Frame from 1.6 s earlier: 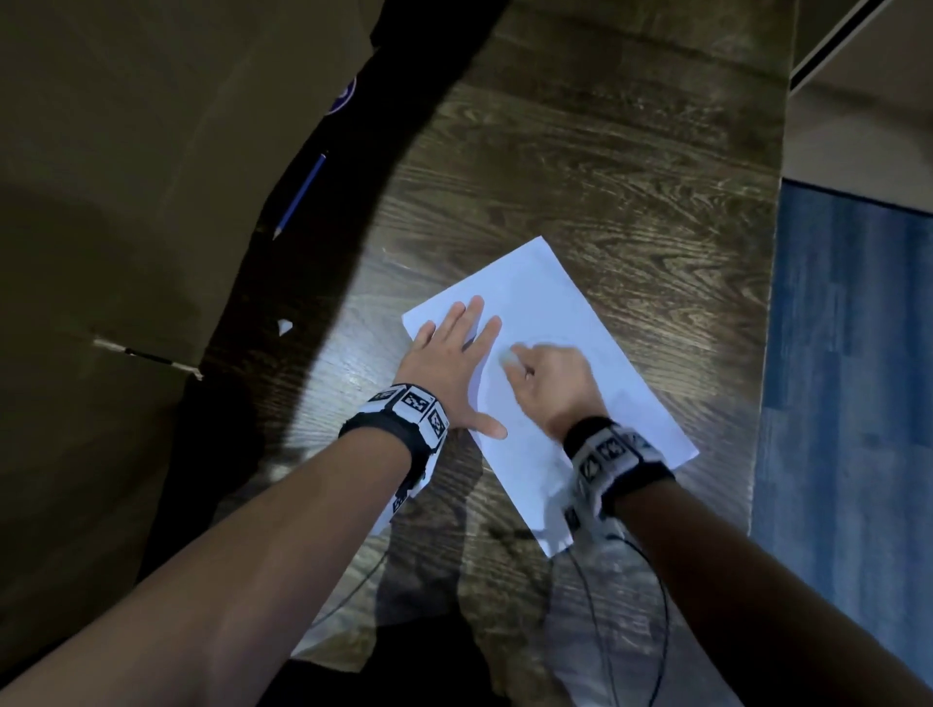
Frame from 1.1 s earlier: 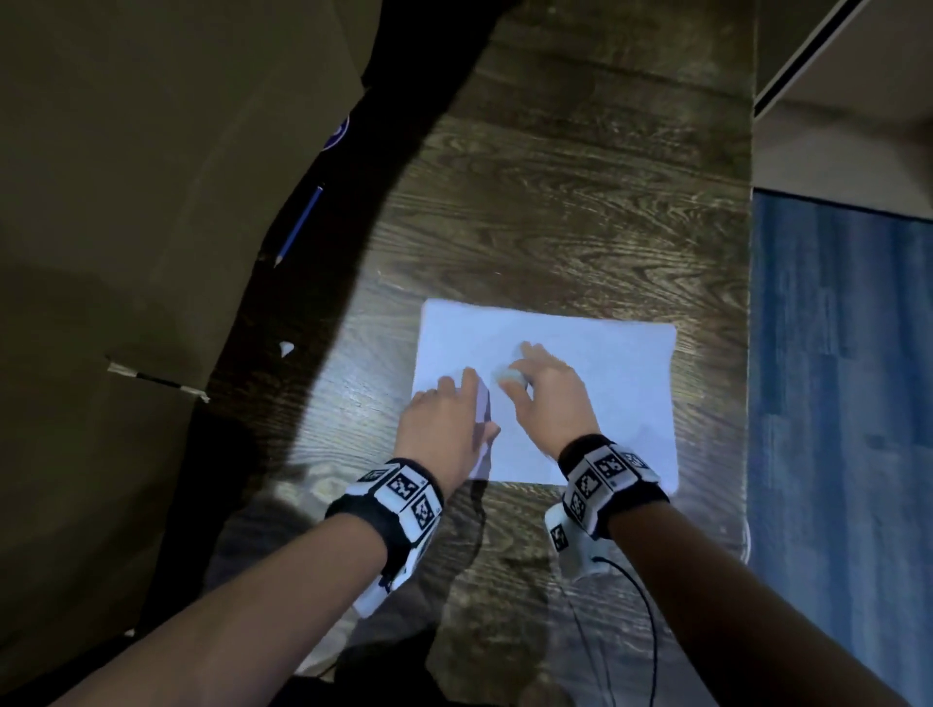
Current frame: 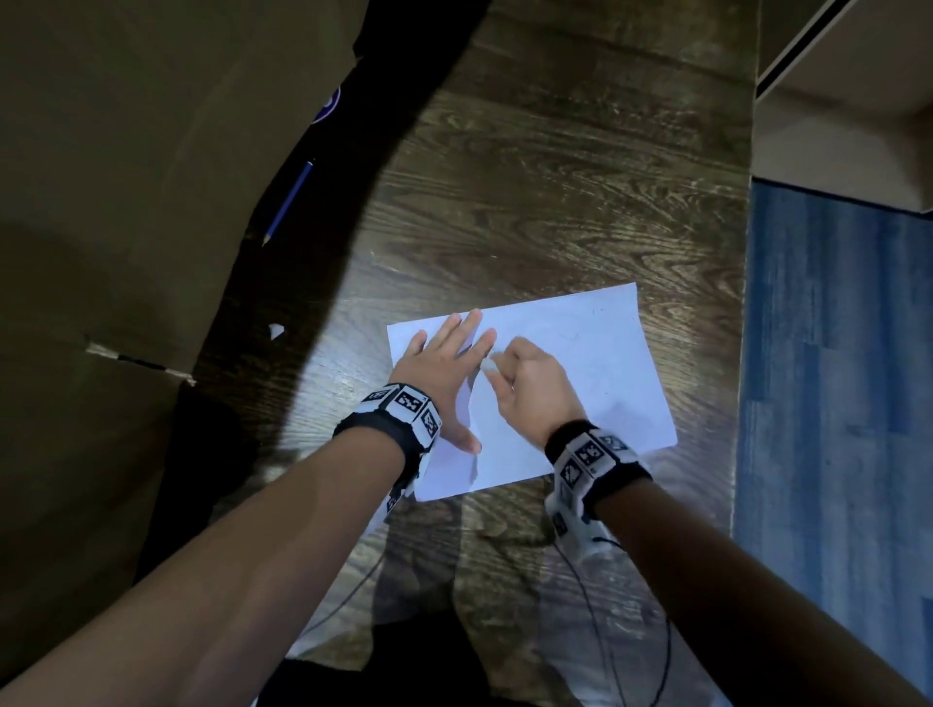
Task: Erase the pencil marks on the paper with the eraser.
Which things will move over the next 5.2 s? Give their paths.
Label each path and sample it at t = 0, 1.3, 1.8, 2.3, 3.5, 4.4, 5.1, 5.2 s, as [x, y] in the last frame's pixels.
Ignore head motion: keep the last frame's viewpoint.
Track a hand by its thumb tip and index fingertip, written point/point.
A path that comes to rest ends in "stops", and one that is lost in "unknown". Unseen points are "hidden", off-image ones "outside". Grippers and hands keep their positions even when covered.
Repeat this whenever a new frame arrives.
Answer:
white sheet of paper: [531, 388] [531, 388] [531, 388] [531, 388] [531, 388] [533, 420] [519, 412] [519, 412]
small white eraser: [490, 364] [491, 345] [493, 341] [498, 348] [508, 333] [492, 371] [491, 382] [491, 374]
left hand: [477, 450]/[491, 328] [477, 449]/[482, 326] [479, 449]/[482, 324] [478, 448]/[482, 325] [478, 448]/[482, 325] [478, 426]/[500, 329] stops
right hand: [493, 364]/[505, 380] [491, 343]/[510, 365] [494, 337]/[512, 359] [499, 349]/[517, 370] [511, 335]/[526, 359] [496, 373]/[504, 378] [499, 393]/[512, 405] [502, 382]/[514, 394]

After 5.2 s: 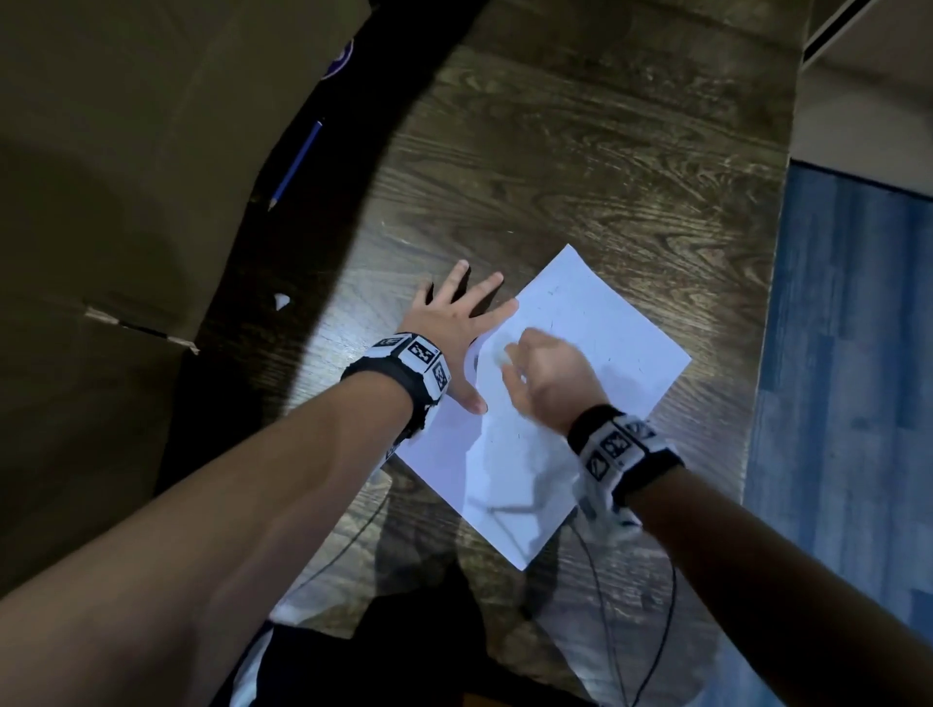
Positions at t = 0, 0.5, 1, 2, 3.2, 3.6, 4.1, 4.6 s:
small white eraser: [501, 356] [516, 320] [511, 346] [500, 409] [498, 343] [489, 338] [485, 360] [474, 393]
left hand: [481, 413]/[511, 298] [481, 413]/[513, 299] [480, 412]/[512, 298] [480, 418]/[509, 299] [482, 438]/[495, 305] stops
right hand: [513, 364]/[525, 377] [520, 325]/[530, 341] [517, 356]/[526, 369] [509, 418]/[518, 425] [506, 350]/[517, 363] [492, 341]/[501, 349] [493, 368]/[502, 383] [484, 407]/[495, 419]

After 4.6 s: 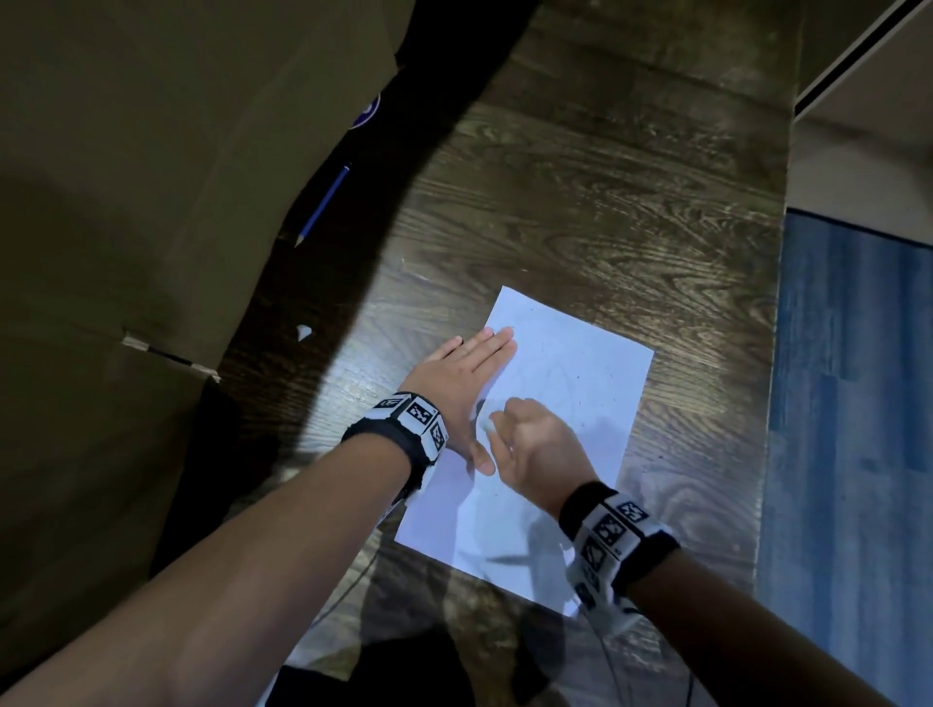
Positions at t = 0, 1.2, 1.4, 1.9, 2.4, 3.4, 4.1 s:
small white eraser: [490, 426] [504, 427] [506, 408] [512, 399] [509, 404] [488, 423] [509, 366]
right hand: [500, 439]/[511, 452] [518, 443]/[526, 454] [519, 417]/[525, 429] [528, 410]/[535, 423] [521, 421]/[525, 433] [503, 442]/[508, 453] [513, 365]/[518, 378]

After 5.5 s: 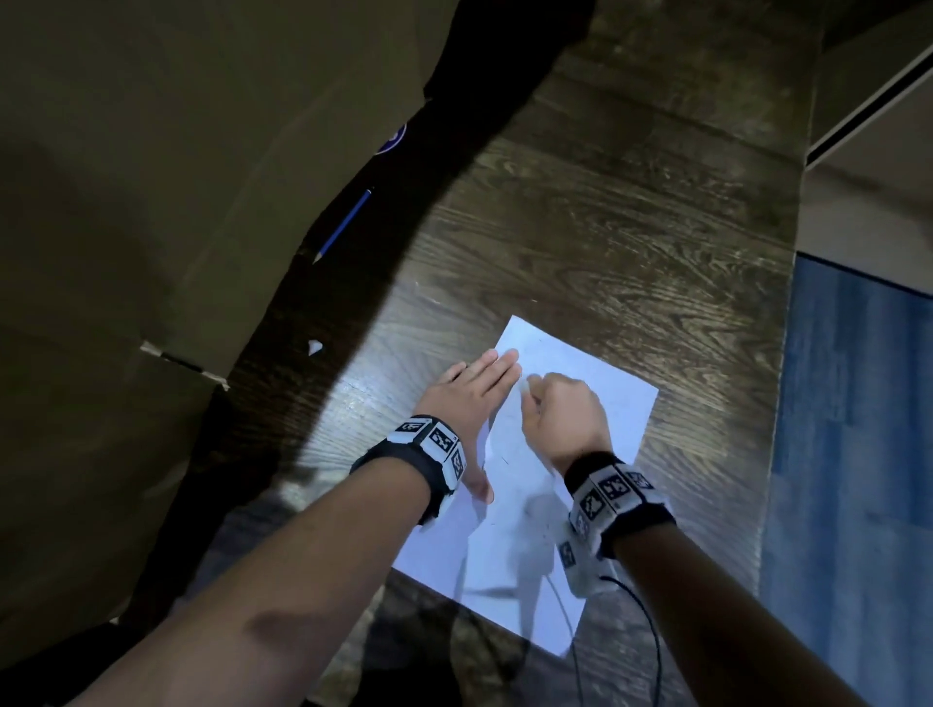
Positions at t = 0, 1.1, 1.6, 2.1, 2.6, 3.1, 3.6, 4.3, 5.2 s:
small white eraser: [525, 386] [512, 413] [508, 415] [511, 399] [519, 384] [516, 385] [524, 385] [519, 412] [511, 429]
right hand: [528, 385]/[541, 407] [519, 423]/[530, 441] [516, 425]/[528, 442] [514, 402]/[524, 418] [524, 387]/[533, 406] [521, 389]/[528, 402] [526, 386]/[536, 408] [526, 420]/[533, 436] [522, 441]/[525, 454]

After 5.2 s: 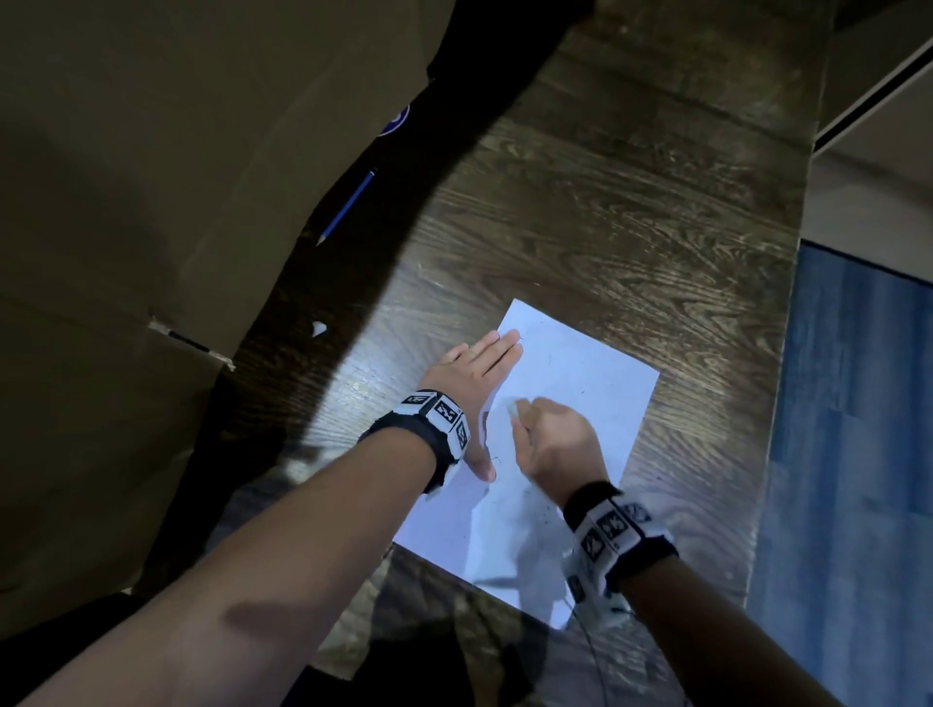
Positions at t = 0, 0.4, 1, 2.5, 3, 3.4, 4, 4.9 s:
small white eraser: [513, 410] [524, 374] [519, 404] [524, 391] [525, 367] [524, 367] [521, 402] [513, 416]
left hand: [493, 476]/[517, 342] [492, 476]/[516, 342] [493, 476]/[516, 341] [517, 444]/[524, 346] [519, 443]/[523, 342] [520, 444]/[524, 343] [519, 442]/[525, 343] [511, 430]/[522, 342]
right hand: [523, 422]/[526, 434] [531, 379]/[543, 398] [530, 421]/[533, 429] [528, 395]/[539, 419] [529, 368]/[542, 392] [529, 370]/[542, 393] [532, 414]/[543, 434] [520, 431]/[528, 447]

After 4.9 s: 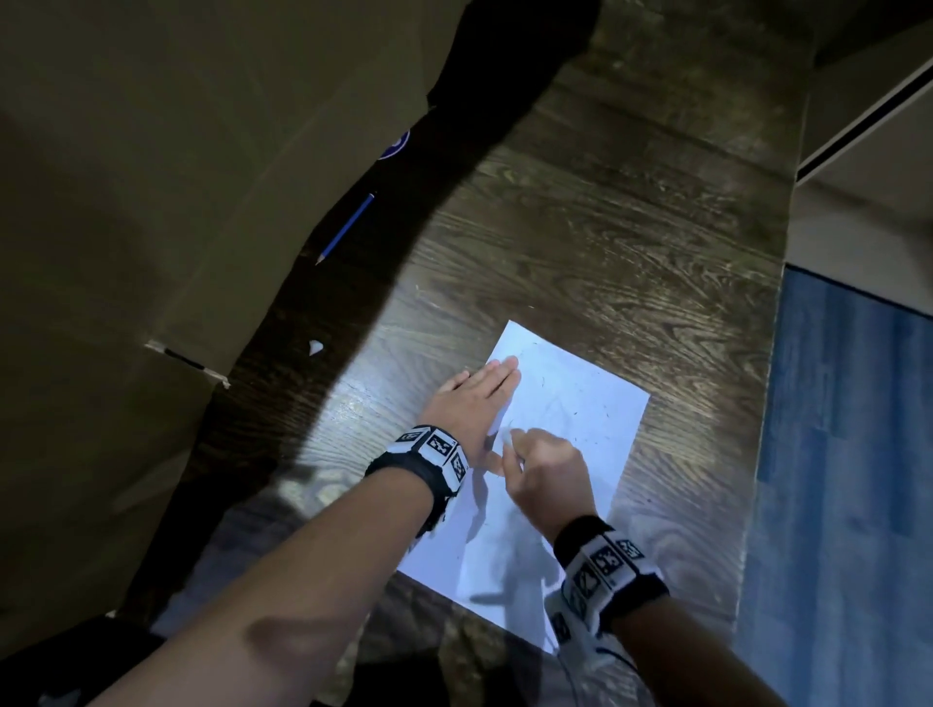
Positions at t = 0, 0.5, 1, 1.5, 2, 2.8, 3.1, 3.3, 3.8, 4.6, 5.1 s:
small white eraser: [507, 437] [507, 432] [508, 420] [511, 393] [516, 382] [510, 408] [508, 435] [515, 407] [518, 447] [526, 416] [520, 438]
left hand: [504, 451]/[517, 364] [508, 463]/[512, 359] [508, 467]/[510, 361] [511, 469]/[511, 362] [512, 469]/[512, 362] [511, 468]/[511, 362] [510, 467]/[510, 360] [511, 468]/[511, 362] [512, 469]/[510, 362] [525, 467]/[524, 384] [527, 468]/[528, 368]
right hand: [514, 453]/[522, 469] [515, 445]/[525, 464] [517, 430]/[526, 446] [516, 397]/[526, 417] [526, 388]/[530, 404] [522, 414]/[531, 429] [521, 450]/[527, 465] [524, 412]/[537, 434] [530, 462]/[539, 475] [536, 423]/[543, 431] [534, 449]/[537, 459]

